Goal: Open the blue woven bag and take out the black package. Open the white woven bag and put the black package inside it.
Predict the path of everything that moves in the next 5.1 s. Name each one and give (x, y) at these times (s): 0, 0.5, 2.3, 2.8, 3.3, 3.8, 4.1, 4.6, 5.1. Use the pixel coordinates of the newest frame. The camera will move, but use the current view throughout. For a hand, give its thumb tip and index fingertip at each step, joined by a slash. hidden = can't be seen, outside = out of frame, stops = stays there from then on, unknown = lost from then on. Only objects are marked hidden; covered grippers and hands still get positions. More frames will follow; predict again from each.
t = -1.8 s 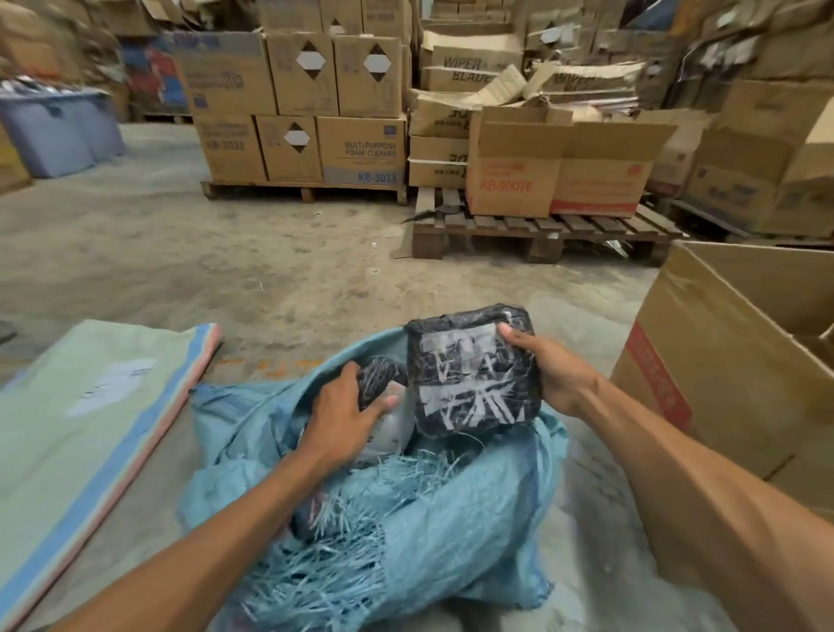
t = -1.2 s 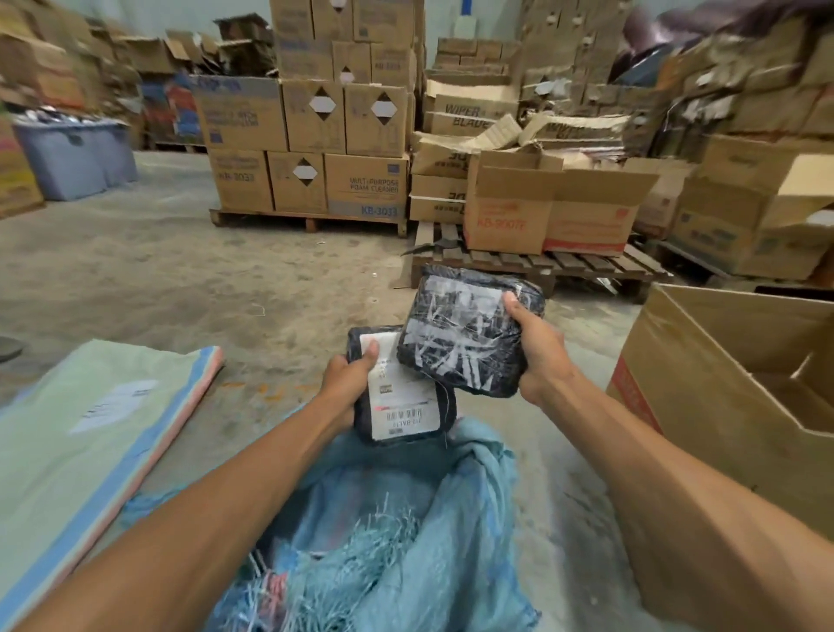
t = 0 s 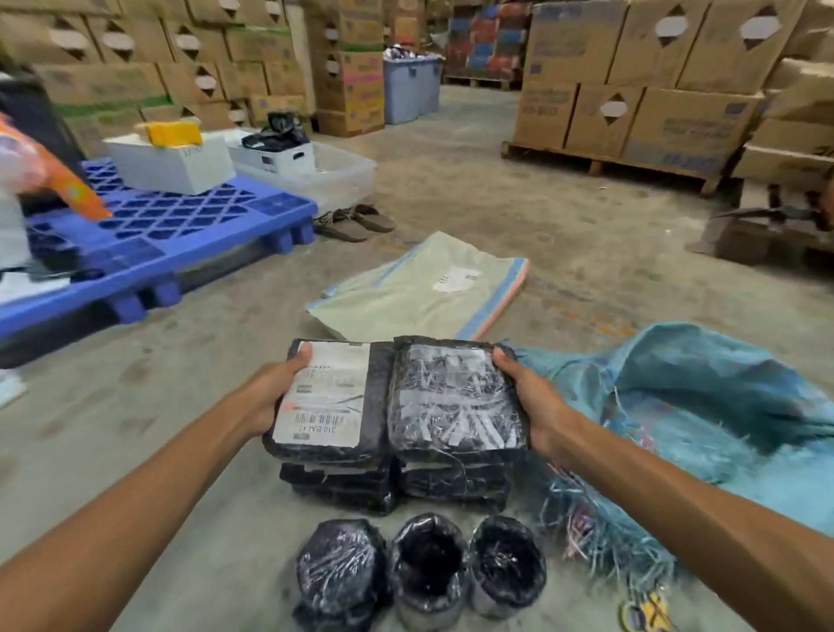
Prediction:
black package with white barcode label: (331, 399) (341, 417) (340, 387) stops
black package with torn label: (456, 397) (453, 422) (454, 391) stops
white woven bag with stripes: (424, 293) (424, 293) (424, 227) (479, 165) (505, 85) (476, 160) (428, 159) (405, 189) (402, 203)
left hand: (312, 350)/(327, 377) (314, 366)/(302, 404) (398, 222)/(395, 215) outside outside (448, 85)/(418, 111) (481, 142)/(488, 142) (374, 113)/(384, 124) (299, 67)/(286, 64)
right hand: (487, 351)/(474, 371) (494, 368)/(495, 413) (501, 227)/(490, 225) (406, 64)/(455, 65) (503, 51)/outside (505, 135)/(519, 150) (494, 119)/(499, 130) (543, 110)/(537, 116) (467, 104)/(488, 126)

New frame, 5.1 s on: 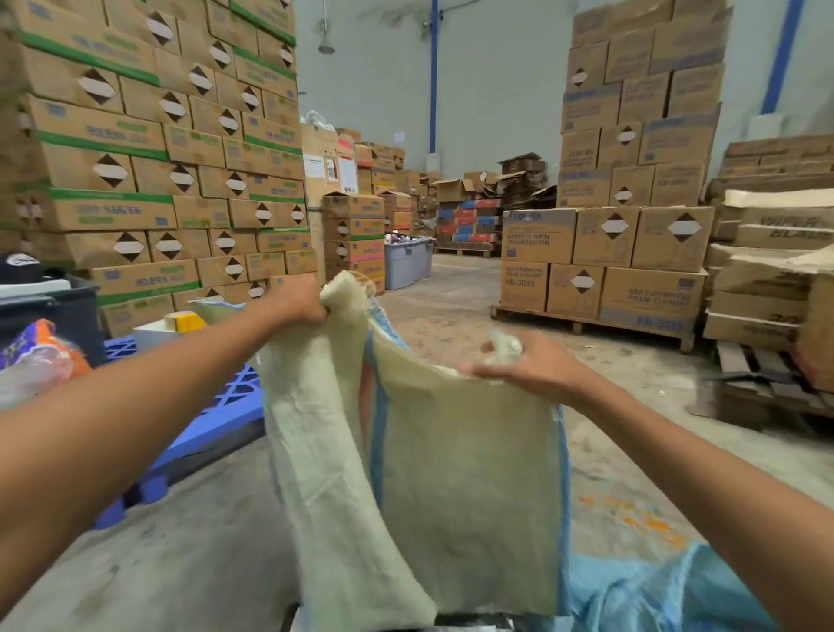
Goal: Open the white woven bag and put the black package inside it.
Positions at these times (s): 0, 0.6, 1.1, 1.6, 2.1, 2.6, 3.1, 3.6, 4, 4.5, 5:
white woven bag with stripes: (410, 469) (390, 469) (394, 345) (431, 508) (462, 578) (441, 544) (462, 555) (469, 562) (461, 559) (472, 582) (480, 561)
left hand: (319, 315)/(308, 311) (323, 358)/(313, 345) (357, 177)/(362, 155) (359, 475)/(361, 472) (410, 472)/(399, 446) (382, 351)/(380, 442) (432, 398)/(426, 410) (429, 383)/(442, 416) (340, 436)/(324, 457) (440, 408)/(432, 439) (452, 383)/(464, 397)
right hand: (463, 361)/(482, 362) (467, 396)/(480, 384) (503, 183)/(491, 183) (537, 601)/(559, 555) (503, 525)/(510, 513) (433, 475)/(454, 458) (456, 405)/(453, 454) (464, 452)/(466, 461) (558, 444)/(550, 461) (476, 381)/(488, 397) (472, 489)/(521, 381)

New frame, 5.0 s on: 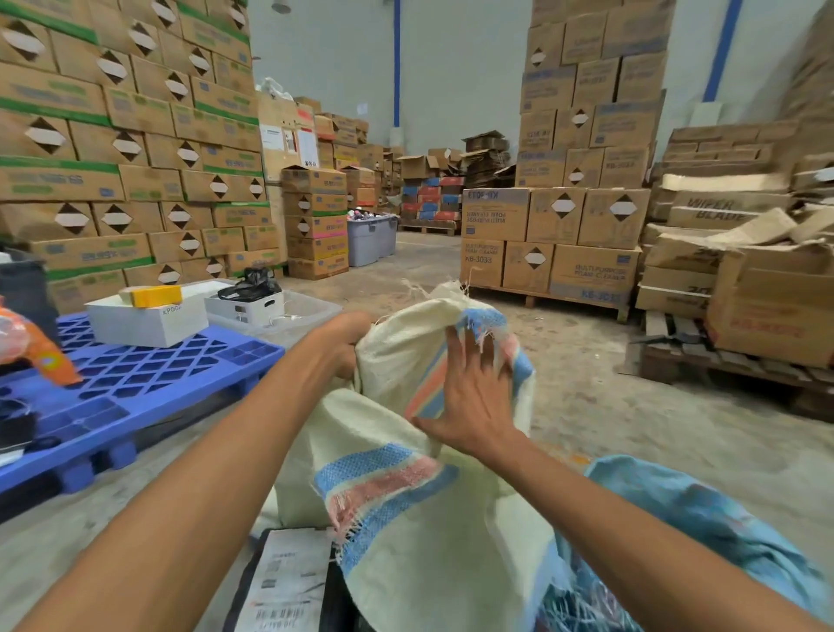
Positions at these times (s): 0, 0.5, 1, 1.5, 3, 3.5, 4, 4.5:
white woven bag with stripes: (417, 469) (401, 469) (402, 500) (385, 484) (390, 494) (379, 493) (391, 460) (370, 461)
left hand: (396, 335)/(404, 344) (403, 361)/(383, 359) (404, 385)/(400, 387) (361, 340)/(361, 347) (387, 317)/(390, 329) (417, 398)/(419, 331) (380, 294)/(358, 302) (319, 321)/(306, 299)
right hand: (412, 418)/(453, 332) (471, 361)/(461, 355) (442, 363)/(441, 387) (489, 387)/(492, 398) (404, 422)/(434, 360) (474, 366)/(485, 357) (384, 374)/(460, 300) (488, 375)/(480, 363)

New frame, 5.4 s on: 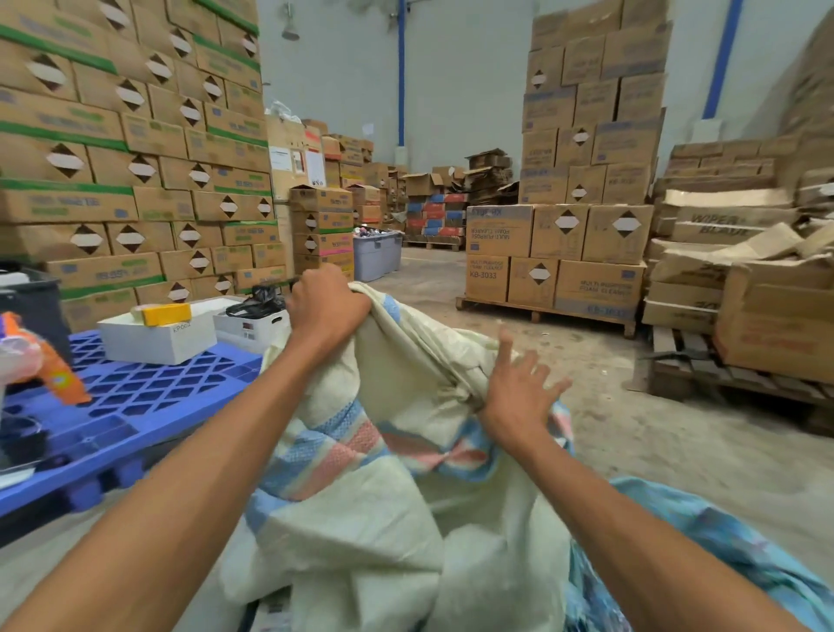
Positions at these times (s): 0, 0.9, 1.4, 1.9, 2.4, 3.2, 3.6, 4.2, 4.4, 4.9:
white woven bag with stripes: (410, 476) (379, 499) (378, 502) (396, 485) (406, 507) (383, 475) (367, 486) (379, 491) (383, 504) (382, 506)
left hand: (351, 296)/(342, 300) (410, 418)/(388, 333) (381, 363)/(352, 365) (297, 365)/(304, 351) (401, 429)/(405, 347) (328, 337)/(319, 318) (255, 391)/(242, 365) (267, 385)/(254, 396) (280, 391)/(264, 400) (260, 392)/(250, 397)
right hand: (502, 396)/(501, 325) (468, 379)/(463, 392) (406, 409)/(437, 361) (503, 402)/(490, 344) (453, 389)/(446, 401) (531, 410)/(525, 397) (513, 410)/(495, 410) (539, 402)/(542, 371) (499, 412)/(500, 405) (499, 394)/(491, 430)

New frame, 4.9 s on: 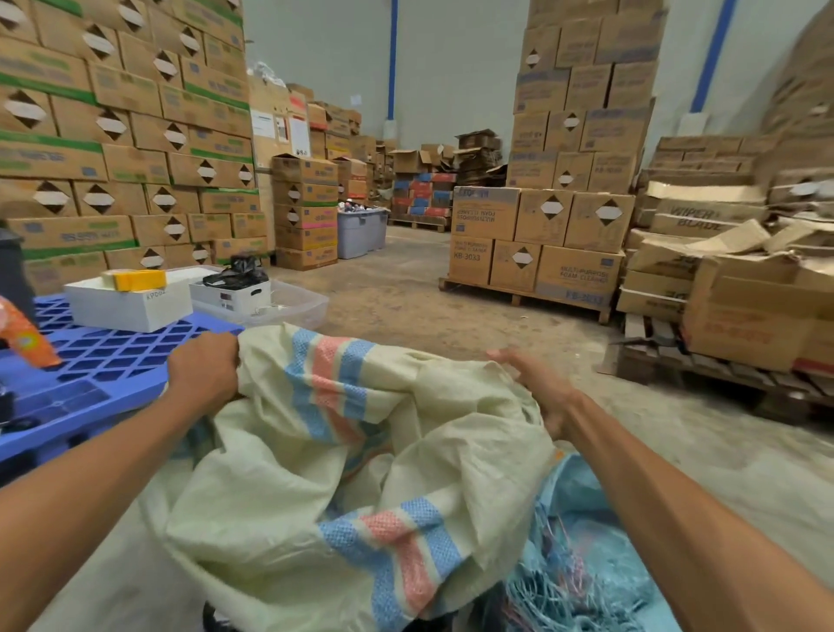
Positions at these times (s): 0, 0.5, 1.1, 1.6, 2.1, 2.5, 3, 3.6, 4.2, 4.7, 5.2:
white woven bag with stripes: (358, 469) (357, 471) (377, 432) (380, 430) (377, 426) (402, 435) (397, 465) (401, 472) (381, 392) (386, 400) (388, 426)
left hand: (240, 360)/(230, 363) (281, 369)/(260, 349) (295, 315)/(309, 344) (261, 355)/(235, 306) (325, 369)/(329, 373) (258, 346)/(258, 355) (314, 407)/(252, 336) (292, 404)/(306, 401) (357, 344)/(372, 344) (362, 322)/(360, 320) (296, 420)/(297, 427)
right hand: (475, 365)/(466, 400) (483, 376)/(483, 380) (453, 318)/(435, 342) (525, 379)/(530, 378) (475, 367)/(466, 370) (505, 368)/(499, 382) (461, 452)/(481, 409) (480, 421)/(490, 412) (405, 357)/(426, 338) (421, 436)/(478, 441) (492, 416)/(466, 445)

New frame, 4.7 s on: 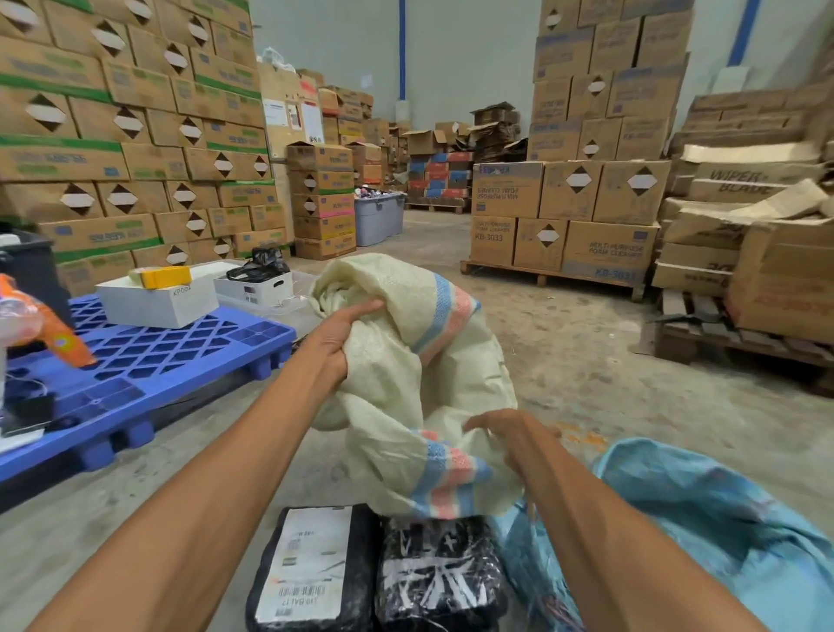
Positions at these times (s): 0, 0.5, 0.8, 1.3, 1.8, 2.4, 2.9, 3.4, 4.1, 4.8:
white woven bag with stripes: (420, 391) (423, 418) (442, 375) (423, 385) (425, 384) (419, 386) (399, 369) (443, 447) (431, 432) (404, 409)
left hand: (392, 310)/(390, 308) (328, 414)/(328, 421) (314, 367)/(321, 379) (387, 359)/(397, 374) (366, 374)/(361, 373) (394, 352)/(394, 379) (348, 326)/(388, 341) (374, 297)/(413, 341) (415, 393)/(353, 312) (366, 289)/(337, 312)
right hand: (458, 428)/(519, 431) (535, 406)/(508, 437) (555, 411)/(539, 413) (491, 371)/(486, 390) (532, 403)/(511, 411) (485, 368)/(440, 398) (475, 393)/(547, 393) (534, 367)/(576, 341) (481, 335)/(464, 359) (436, 251)/(464, 271)

